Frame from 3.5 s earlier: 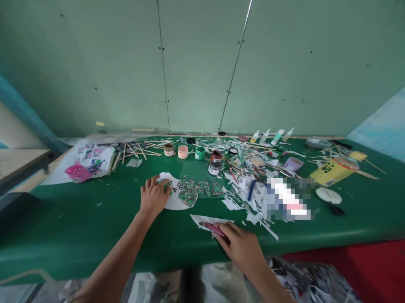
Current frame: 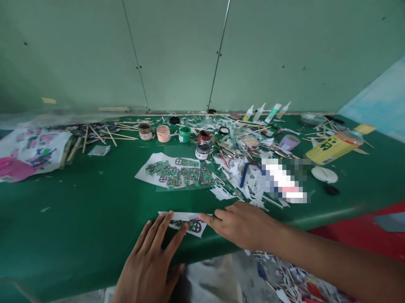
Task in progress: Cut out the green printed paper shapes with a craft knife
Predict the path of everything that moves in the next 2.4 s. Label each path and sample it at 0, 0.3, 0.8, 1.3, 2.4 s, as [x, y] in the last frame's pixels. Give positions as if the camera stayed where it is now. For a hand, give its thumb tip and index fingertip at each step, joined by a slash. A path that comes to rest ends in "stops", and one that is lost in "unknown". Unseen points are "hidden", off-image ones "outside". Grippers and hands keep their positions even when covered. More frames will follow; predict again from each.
small paper piece with green printed shape: [185, 224] [185, 222] [187, 223] [186, 223] [176, 213]
pink craft knife: [202, 220] [207, 215] [236, 219] [208, 206] [212, 202]
left hand: [173, 254]/[188, 224] [174, 254]/[187, 224] [178, 250]/[187, 223] [183, 229]/[183, 225] [170, 218]/[176, 211]
right hand: [222, 221]/[201, 215] [228, 222]/[205, 215] [241, 224]/[227, 212] [206, 217]/[206, 204] [284, 166]/[276, 169]

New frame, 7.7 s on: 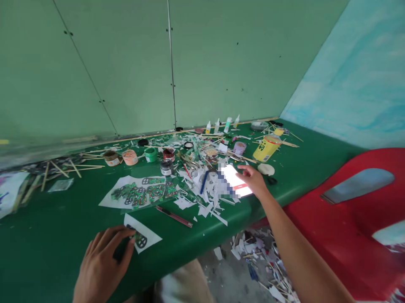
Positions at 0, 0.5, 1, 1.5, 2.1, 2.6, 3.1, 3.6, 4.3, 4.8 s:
small paper piece with green printed shape: [140, 236] [139, 236] [145, 236] [141, 246] [145, 240] [142, 241] [142, 239] [142, 241] [144, 243] [128, 263]
pink craft knife: [175, 217] [175, 217] [175, 217] [153, 218] [145, 224] [141, 235] [141, 236] [142, 238] [153, 223] [145, 227]
left hand: [132, 240]/[134, 235] [126, 239]/[128, 235] [130, 240]/[134, 235] [131, 247]/[135, 245] [133, 255]/[142, 245] [135, 259]/[138, 241] [134, 258]/[139, 241] [133, 258]/[139, 241] [133, 256]/[139, 241] [126, 255]/[136, 249]
right hand: [238, 172]/[238, 170] [240, 170]/[237, 175] [209, 193]/[206, 191] [161, 223]/[163, 223] [154, 228]/[153, 226] [153, 239]/[148, 230] [158, 244]/[149, 231] [164, 249]/[150, 232] [156, 232]/[158, 224] [154, 230]/[148, 224]

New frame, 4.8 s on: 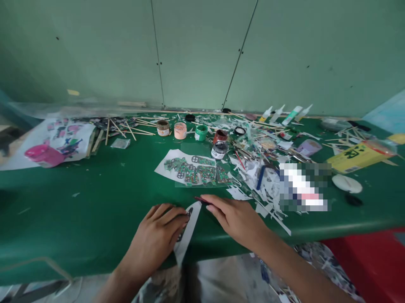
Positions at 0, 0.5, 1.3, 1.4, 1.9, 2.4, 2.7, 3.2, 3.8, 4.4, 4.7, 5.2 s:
small paper piece with green printed shape: [185, 230] [186, 221] [190, 219] [190, 219] [192, 218] [192, 219] [193, 224] [207, 230] [208, 230] [209, 229] [207, 229] [189, 219]
pink craft knife: [205, 201] [208, 216] [203, 212] [202, 211] [203, 215] [206, 194] [204, 190] [208, 209] [207, 212] [206, 210] [213, 213] [210, 193]
left hand: [183, 222]/[191, 219] [170, 228]/[191, 219] [172, 227]/[193, 214] [172, 226]/[193, 214] [175, 228]/[193, 215] [180, 221]/[195, 211] [185, 223]/[197, 212] [199, 227]/[204, 214] [200, 227]/[203, 213] [201, 227]/[203, 211] [197, 228]/[202, 211] [176, 225]/[194, 214]
right hand: [210, 207]/[200, 198] [215, 219]/[202, 210] [216, 218]/[203, 209] [217, 219]/[203, 208] [225, 239]/[206, 213] [211, 206]/[209, 195] [207, 202]/[206, 192] [222, 223]/[209, 205] [222, 224]/[208, 207] [223, 226]/[207, 206] [228, 223]/[213, 208] [217, 207]/[211, 192]

